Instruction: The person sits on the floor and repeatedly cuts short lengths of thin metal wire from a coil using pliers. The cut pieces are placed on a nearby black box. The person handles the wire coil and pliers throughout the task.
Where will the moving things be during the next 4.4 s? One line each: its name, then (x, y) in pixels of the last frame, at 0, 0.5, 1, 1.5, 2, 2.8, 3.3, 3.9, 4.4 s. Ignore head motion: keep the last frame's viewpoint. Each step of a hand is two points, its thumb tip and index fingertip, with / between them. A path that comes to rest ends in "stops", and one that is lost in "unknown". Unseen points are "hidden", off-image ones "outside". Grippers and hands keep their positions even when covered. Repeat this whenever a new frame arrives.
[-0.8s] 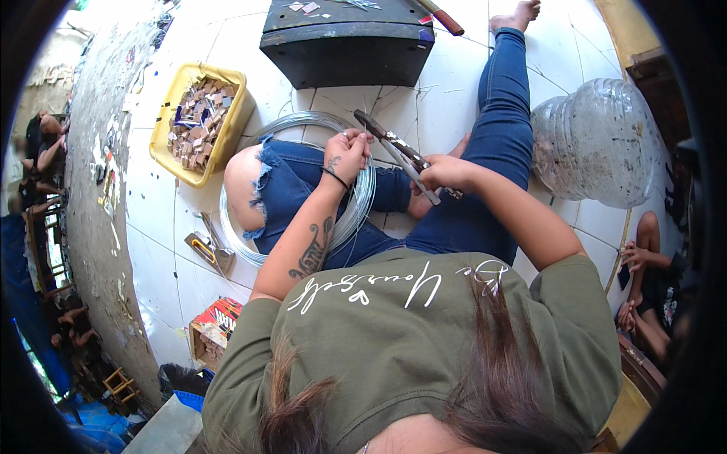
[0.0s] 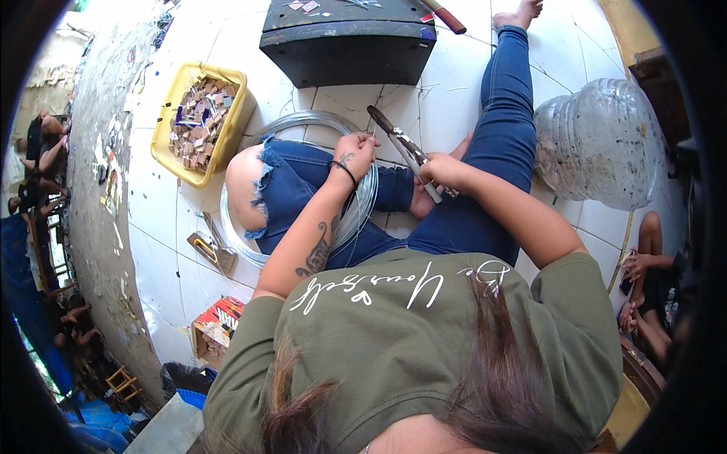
coil of thin silver wire: (300, 188) (297, 195) (279, 227) (256, 232) (238, 191) (251, 242) (250, 228) stops
long-handled metal pliers: (409, 149) (414, 124) stops
left hand: (373, 138)/(379, 144) (382, 140)/(382, 143) (352, 247)/(333, 212) (295, 244)/(286, 227) (181, 202)/(179, 192) (295, 258)/(287, 251) (273, 226)/(259, 208) (282, 228)/(269, 204) (294, 249)/(281, 226)
right hand: (419, 177)/(415, 180) (421, 145)/(430, 134) (376, 122)/(388, 105) (308, 154)/(309, 145) (283, 265)/(249, 116) (624, 169)/(610, 93) outside outside outside

